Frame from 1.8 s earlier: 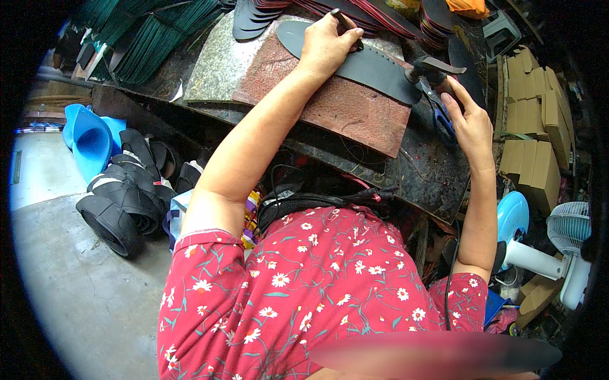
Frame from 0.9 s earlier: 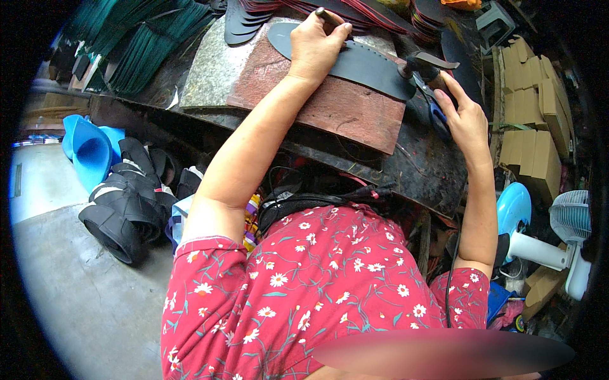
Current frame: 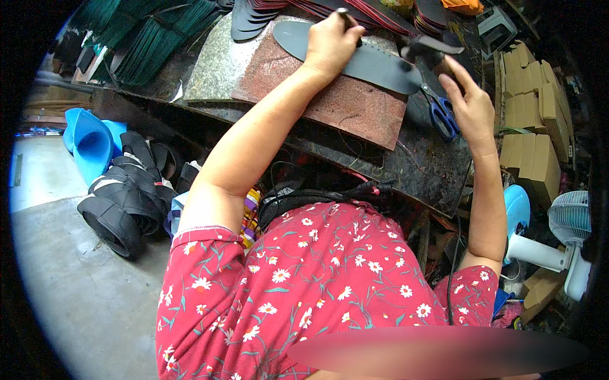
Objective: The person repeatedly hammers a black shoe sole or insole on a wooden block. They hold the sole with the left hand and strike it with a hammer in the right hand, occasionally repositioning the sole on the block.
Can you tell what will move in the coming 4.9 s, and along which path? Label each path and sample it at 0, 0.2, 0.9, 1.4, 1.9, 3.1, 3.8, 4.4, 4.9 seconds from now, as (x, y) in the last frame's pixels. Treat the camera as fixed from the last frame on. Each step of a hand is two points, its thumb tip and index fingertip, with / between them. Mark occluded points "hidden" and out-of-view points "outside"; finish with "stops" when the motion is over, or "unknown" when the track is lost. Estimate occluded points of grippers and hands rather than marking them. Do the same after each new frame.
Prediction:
hammer with wooden handle: (431, 57) (427, 68) (447, 64) (443, 61) (496, 62) (423, 68) (483, 40) (501, 45) (472, 43)
metal hole punch: (349, 25) (351, 27) (357, 28) (371, 31) (391, 40) (368, 28) (351, 25) (354, 27) (359, 29)
left hand: (366, 28)/(357, 25) (363, 29)/(358, 29) (371, 31)/(365, 31) (383, 39)/(373, 33) (393, 52)/(387, 38) (380, 31)/(373, 30) (368, 32)/(357, 26) (371, 33)/(360, 30) (370, 31)/(364, 32)
right hand: (440, 77)/(443, 58) (438, 87)/(440, 71) (457, 85)/(460, 69) (451, 82)/(454, 66) (483, 85)/(487, 57) (434, 87)/(438, 72) (480, 69)/(480, 44) (494, 73)/(497, 47) (480, 74)/(482, 50)

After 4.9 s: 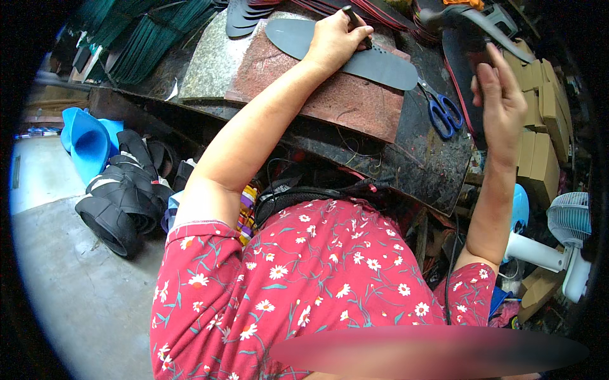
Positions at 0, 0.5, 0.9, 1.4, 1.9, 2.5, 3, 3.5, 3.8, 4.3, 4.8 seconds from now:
hammer with wooden handle: (473, 40) (470, 44) (441, 50) (421, 61) (430, 43) (435, 48) (520, 60) (423, 62) (439, 44) (431, 54) (430, 45)
metal hole punch: (357, 25) (358, 25) (389, 39) (346, 21) (378, 26) (385, 37) (370, 29) (342, 17) (350, 22) (345, 21) (385, 36)
left hand: (369, 27)/(362, 27) (373, 26)/(367, 28) (392, 45)/(383, 35) (360, 25)/(351, 23) (378, 36)/(368, 27) (382, 41)/(375, 30) (383, 40)/(373, 30) (357, 18)/(352, 21) (366, 27)/(356, 24) (367, 23)/(359, 26) (387, 44)/(379, 32)
right hand: (482, 71)/(483, 48) (478, 75)/(479, 53) (446, 71)/(447, 54) (432, 77)/(435, 63) (438, 63)/(440, 45) (453, 69)/(456, 48) (505, 78)/(509, 48) (433, 78)/(437, 63) (455, 69)/(455, 50) (443, 78)/(449, 63) (450, 67)/(451, 44)

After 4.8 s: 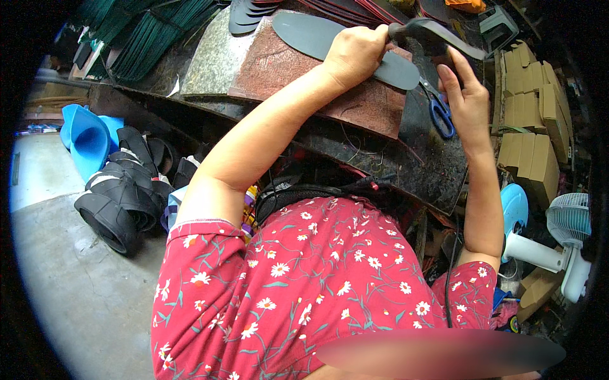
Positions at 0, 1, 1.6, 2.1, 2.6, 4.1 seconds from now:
hammer with wooden handle: (434, 46) (462, 36) (425, 147) (433, 148) stops
metal hole punch: (388, 36) (389, 34) (365, 38) (350, 59) (320, 48) (306, 40)
black insole: (345, 50) (345, 50) (345, 50) (345, 50) (357, 40) hidden
left hand: (390, 44)/(382, 32) (387, 44)/(381, 31) (373, 47)/(365, 42) (364, 70)/(355, 64) (346, 54)/(342, 50) (315, 36)/(316, 35)
right hand: (453, 67)/(454, 45) (467, 63)/(470, 37) (435, 166)/(432, 145) (405, 98)/(404, 55) (403, 81)/(400, 45) (429, 261)/(417, 236)

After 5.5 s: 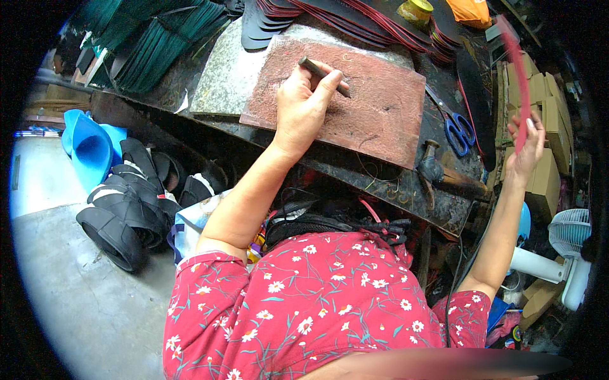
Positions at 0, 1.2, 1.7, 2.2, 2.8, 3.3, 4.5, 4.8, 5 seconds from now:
hammer with wooden handle: (447, 177) (447, 177) (441, 175) (446, 95) (525, 75) (430, 86) (457, 83) (538, 103) (452, 87)
metal hole punch: (324, 77) (307, 74) (316, 62) (342, 32) (368, 41) (349, 38) (357, 41) (379, 47) (375, 43)
black insole: (519, 84) (347, 69) (349, 75) stops
left hand: (337, 73)/(333, 74) (321, 69)/(317, 72) (327, 56)/(324, 56) (356, 34)/(350, 32) (375, 48)/(367, 39) (361, 40)/(356, 40) (376, 43)/(367, 44) (391, 57)/(382, 50) (389, 54)/(383, 49)
right hand: (524, 115)/(527, 108) (393, 111)/(383, 79) (447, 187)/(452, 166) (453, 111)/(454, 93) (495, 72)/(503, 38) (437, 99)/(442, 81) (461, 98)/(466, 81) (509, 111)/(521, 83) (454, 102)/(462, 80)

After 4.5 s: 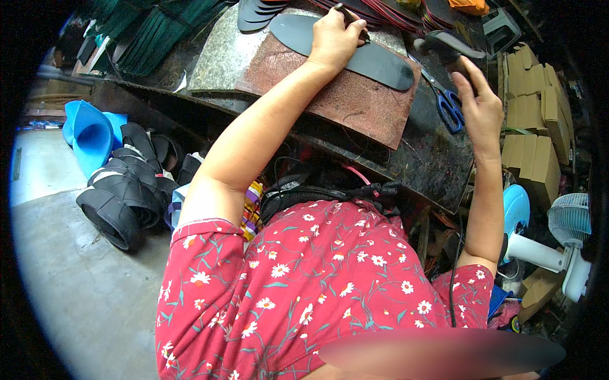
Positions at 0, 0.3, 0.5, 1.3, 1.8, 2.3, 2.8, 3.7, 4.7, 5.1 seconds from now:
hammer with wooden handle: (448, 55) (524, 63) (441, 56) (526, 69) (432, 70) (434, 69) (454, 38) (515, 46) (441, 49) (519, 57)
metal hole punch: (352, 22) (373, 27) (370, 23) (378, 33) (341, 8) (342, 16) (348, 19) (351, 21) (386, 29) (366, 26)
left hand: (371, 23)/(362, 24) (385, 36)/(376, 29) (384, 34)/(377, 29) (392, 39)/(381, 33) (358, 6)/(353, 5) (356, 19)/(350, 17) (363, 24)/(354, 20) (365, 21)/(361, 22) (382, 33)/(375, 30) (377, 32)/(370, 28)
right hand: (455, 74)/(460, 59) (501, 81)/(512, 55) (448, 76)/(455, 56) (506, 91)/(516, 67) (442, 87)/(446, 72) (441, 87)/(446, 71) (465, 63)/(467, 43) (510, 73)/(513, 45) (461, 72)/(463, 51) (520, 85)/(520, 61)

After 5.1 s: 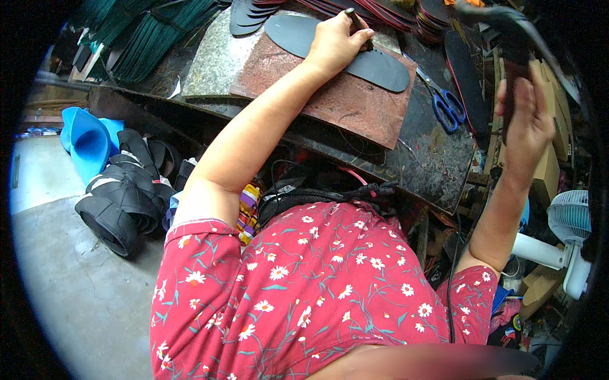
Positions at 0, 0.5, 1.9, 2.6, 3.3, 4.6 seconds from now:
hammer with wooden handle: (514, 52) (473, 46) (423, 40) (440, 50) (497, 44) (424, 50)
metal hole punch: (359, 27) (359, 27) (371, 26) (343, 21) (360, 26) (352, 19)
right hand: (516, 81)/(515, 56) (483, 79)/(485, 59) (434, 60)/(436, 43) (449, 73)/(454, 54) (506, 71)/(505, 48) (436, 68)/(437, 51)

